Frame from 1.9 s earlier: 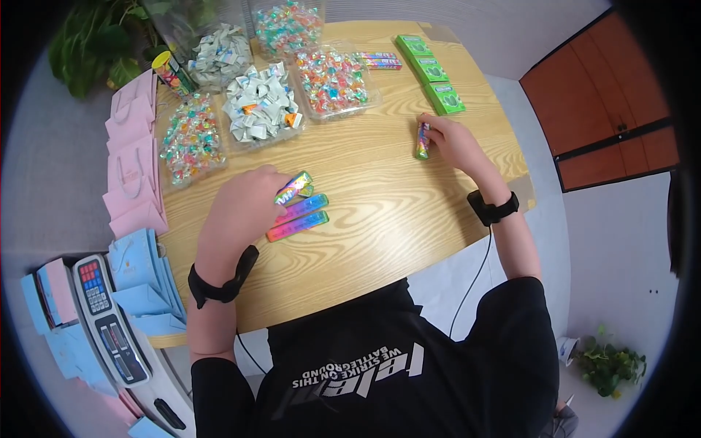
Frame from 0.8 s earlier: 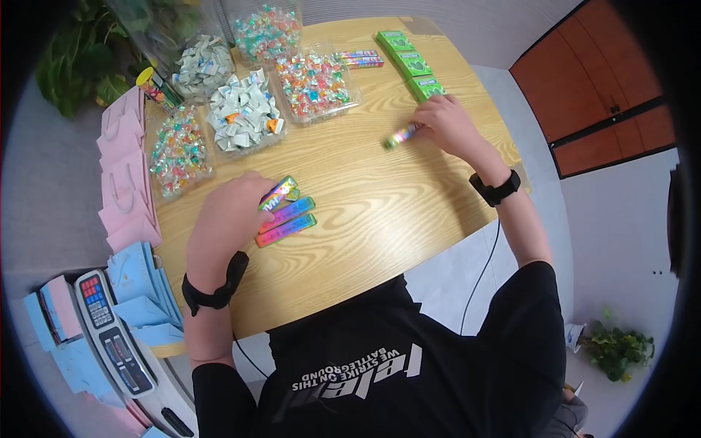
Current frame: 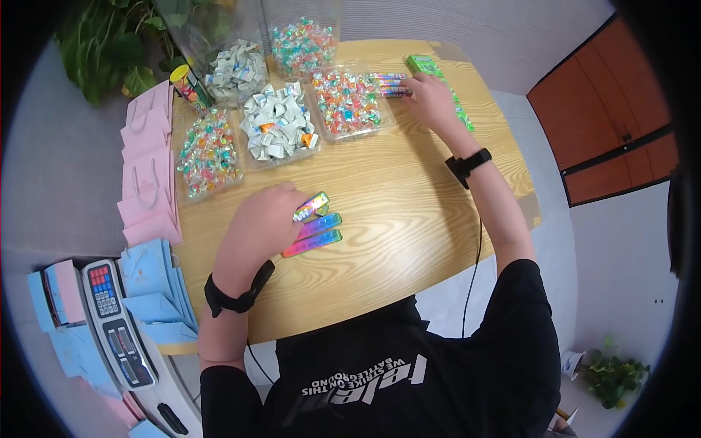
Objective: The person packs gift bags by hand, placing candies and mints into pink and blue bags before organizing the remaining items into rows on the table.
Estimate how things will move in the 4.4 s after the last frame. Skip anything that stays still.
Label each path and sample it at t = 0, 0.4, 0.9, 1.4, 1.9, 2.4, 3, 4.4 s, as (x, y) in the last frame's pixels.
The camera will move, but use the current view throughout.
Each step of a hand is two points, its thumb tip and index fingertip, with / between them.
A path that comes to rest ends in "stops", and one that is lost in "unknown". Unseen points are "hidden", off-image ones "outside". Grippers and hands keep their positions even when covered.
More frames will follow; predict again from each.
rainbow Halls candy stick: (310, 207) (326, 203) (356, 179) (429, 165) (403, 110) (395, 96) hidden (393, 94)
rainbow Halls candy stick: (322, 210) (322, 210) (311, 205) (310, 205) (311, 206) (312, 206) (312, 205) (298, 204)
left hand: (297, 221)/(302, 203) (313, 209)/(324, 183) (304, 211)/(310, 186) (300, 218)/(305, 197) (296, 219)/(304, 198) (297, 221)/(302, 199) (297, 221)/(302, 200) (276, 214)/(278, 189)
right hand: (407, 98)/(405, 87) (362, 185)/(355, 168) (382, 184)/(372, 171) (439, 170)/(425, 144) (412, 120)/(407, 104) (392, 101)/(382, 84) (369, 79)/(371, 64) (397, 64)/(393, 49)

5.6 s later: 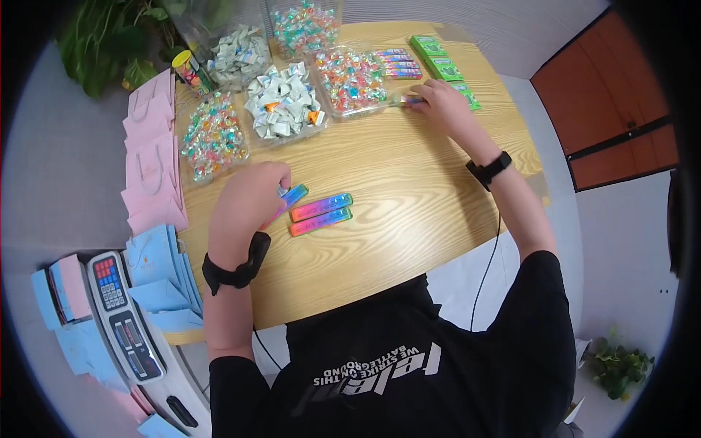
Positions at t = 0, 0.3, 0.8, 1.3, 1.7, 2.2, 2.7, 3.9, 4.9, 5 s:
rainbow Halls candy stick: (409, 100) (403, 81) stops
rainbow Halls candy stick: (289, 200) (289, 200) (289, 200) (289, 200) (289, 200) (317, 184) (380, 150) (400, 87) (406, 82) (406, 82)
rainbow Halls candy stick: hidden hidden hidden hidden (281, 189) (274, 192) (279, 190) (279, 191) (313, 171) (326, 177)
left hand: (279, 206)/(278, 185) (281, 206)/(280, 185) (279, 205)/(281, 186) (280, 205)/(279, 186) (277, 197)/(282, 180) (267, 192)/(269, 181) (267, 191)/(272, 182) (270, 189)/(275, 184) (297, 184)/(299, 163) (308, 186)/(309, 165)
right hand: (416, 104)/(415, 93) (402, 86)/(401, 76) (399, 72)/(411, 50) (403, 65)/(415, 45) (342, 189)/(330, 184) (343, 178)/(331, 172) (405, 151)/(398, 141) (413, 89)/(414, 88) (345, 169)/(333, 156) (340, 175)/(325, 162)

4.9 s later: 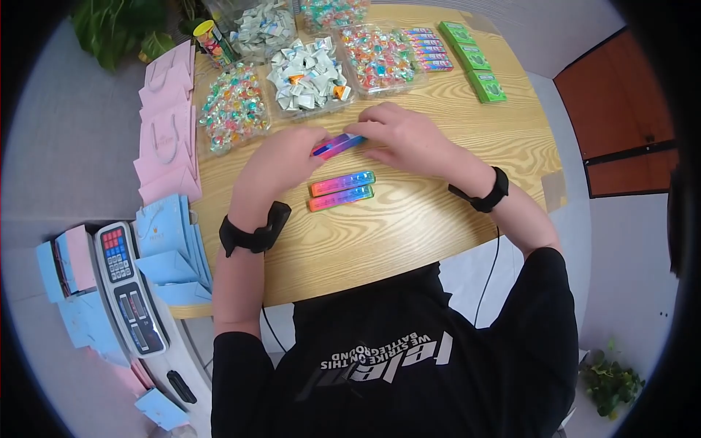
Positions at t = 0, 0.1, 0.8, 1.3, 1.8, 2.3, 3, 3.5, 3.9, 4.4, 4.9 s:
rainbow Halls candy stick: (337, 146) (351, 152) (428, 114) (443, 122) (450, 120) (433, 81) (433, 74) (439, 74) stops
rainbow Halls candy stick: (342, 183) (342, 183) (342, 183) (342, 183) (342, 183) (345, 181) (358, 158) (346, 142) (335, 145) (338, 145) (327, 145)
rainbow Halls candy stick: (341, 197) (341, 197) (341, 197) (341, 197) (341, 197) (347, 197) (365, 169) (365, 163) (423, 133) (428, 145) (428, 144)
left hand: (318, 159)/(322, 137) (330, 161)/(332, 139) (332, 166)/(330, 145) (327, 162)/(325, 138) (323, 162)/(321, 137) (340, 203)/(333, 169) (349, 181)/(335, 163) (342, 154)/(328, 155) (324, 142)/(316, 146) (328, 155)/(327, 144) (309, 165)/(310, 142)
right hand: (369, 146)/(359, 132) (364, 152)/(350, 137) (443, 112)/(428, 103) (452, 123)/(433, 112) (466, 119)/(461, 108) (446, 85)/(444, 79) (444, 85)/(442, 74) (393, 166)/(385, 151) (425, 152)/(416, 141) (442, 151)/(439, 143) (448, 138)/(440, 125)

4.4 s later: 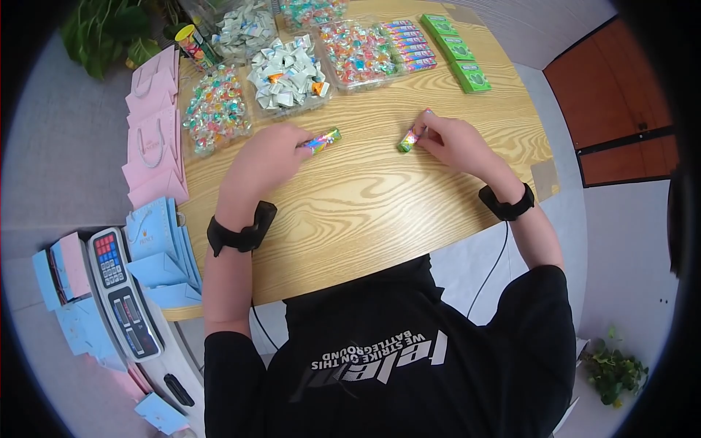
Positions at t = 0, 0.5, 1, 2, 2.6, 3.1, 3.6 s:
rainbow Halls candy stick: (320, 141) (309, 141) (341, 136) (353, 119) (432, 93) (417, 73) hidden
rainbow Halls candy stick: (411, 137) (411, 136) (361, 152) (347, 132) (435, 101) (418, 83) (409, 84)
left hand: (309, 151)/(308, 141) (290, 162)/(291, 140) (320, 158)/(324, 134) (335, 164)/(343, 129) (321, 170)/(322, 138) stops
right hand: (425, 142)/(422, 134) (431, 128)/(422, 117) (387, 151)/(375, 138) (357, 159)/(364, 127) (454, 99)/(445, 88) (435, 78)/(422, 55) (401, 46)/(398, 26)

